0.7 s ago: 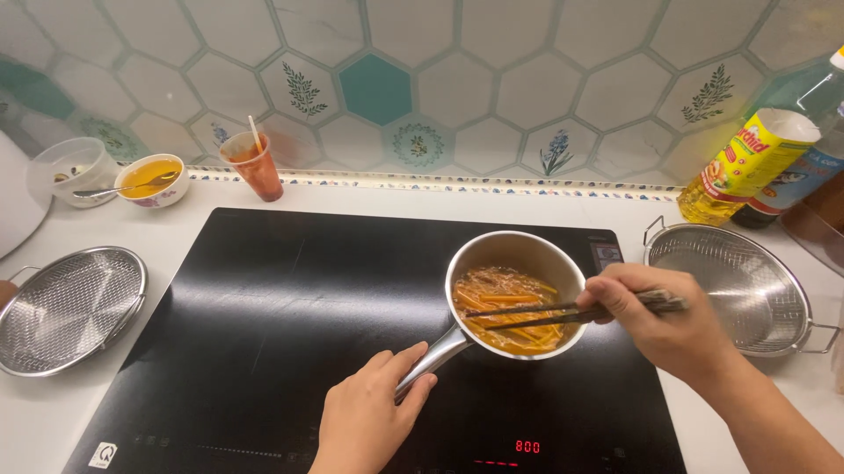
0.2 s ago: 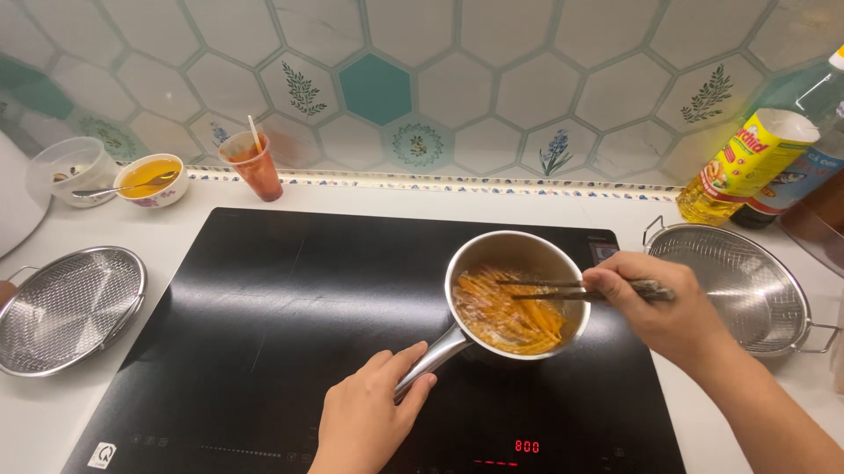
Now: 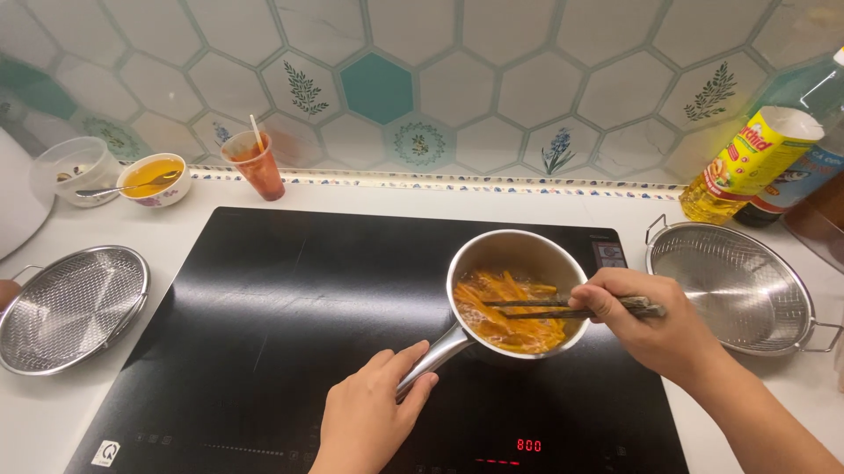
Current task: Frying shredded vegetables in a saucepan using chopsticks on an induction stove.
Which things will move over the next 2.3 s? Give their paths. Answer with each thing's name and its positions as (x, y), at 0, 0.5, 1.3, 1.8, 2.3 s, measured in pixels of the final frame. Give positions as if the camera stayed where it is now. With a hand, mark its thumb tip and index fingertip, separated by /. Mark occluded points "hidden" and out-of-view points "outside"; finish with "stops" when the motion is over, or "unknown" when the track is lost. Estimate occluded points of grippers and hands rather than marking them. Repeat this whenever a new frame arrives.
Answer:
pair of dark chopsticks: (574, 308) (596, 297) (603, 272) (617, 276) (603, 281)
right hand: (580, 298)/(577, 305) (614, 285)/(602, 292) (618, 255)/(605, 256) (641, 242)/(624, 259) (640, 241)/(607, 260)

